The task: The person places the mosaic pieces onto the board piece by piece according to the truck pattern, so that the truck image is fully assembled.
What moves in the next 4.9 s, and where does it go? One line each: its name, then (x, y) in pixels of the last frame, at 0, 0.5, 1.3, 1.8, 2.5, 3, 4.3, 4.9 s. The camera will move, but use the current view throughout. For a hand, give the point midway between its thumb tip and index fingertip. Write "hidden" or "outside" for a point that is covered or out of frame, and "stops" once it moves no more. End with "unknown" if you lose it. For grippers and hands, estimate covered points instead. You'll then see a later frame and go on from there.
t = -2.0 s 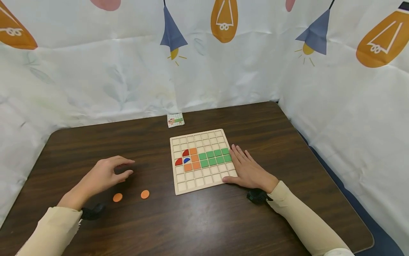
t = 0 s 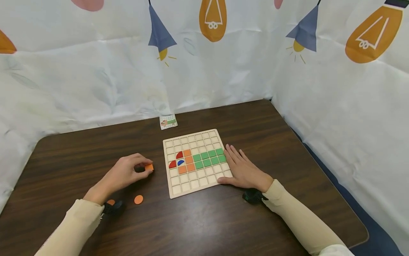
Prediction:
orange square tile: (149, 167) (163, 168) (174, 171) stops
orange round tile: (139, 199) (139, 199) (139, 199) (139, 199) (139, 199) (139, 199) (140, 197) (147, 191)
left hand: (144, 169) (158, 170) (170, 173) (170, 173) (156, 173) (142, 184) (134, 200) (141, 195)

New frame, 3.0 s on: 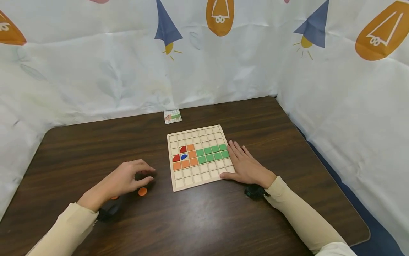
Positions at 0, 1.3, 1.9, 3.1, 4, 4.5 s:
orange round tile: (142, 191) (143, 190) (150, 184) (175, 167) (195, 162) (206, 162)
left hand: (145, 178) (138, 193) (145, 188) (169, 171) (191, 164) (202, 165)

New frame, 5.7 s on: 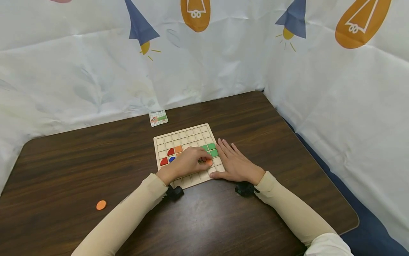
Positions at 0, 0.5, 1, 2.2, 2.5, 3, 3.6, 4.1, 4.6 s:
orange round tile: (101, 205) (101, 205) (101, 205) hidden hidden (99, 204) (102, 199) (119, 187) (137, 178)
left hand: (205, 164) (205, 164) (188, 163) (121, 187) (104, 196) (96, 204) (99, 199) (114, 189) (132, 180)

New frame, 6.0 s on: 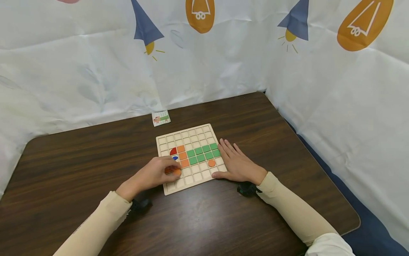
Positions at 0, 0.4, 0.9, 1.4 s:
left hand: (173, 175) (174, 175) (173, 176) (157, 175)

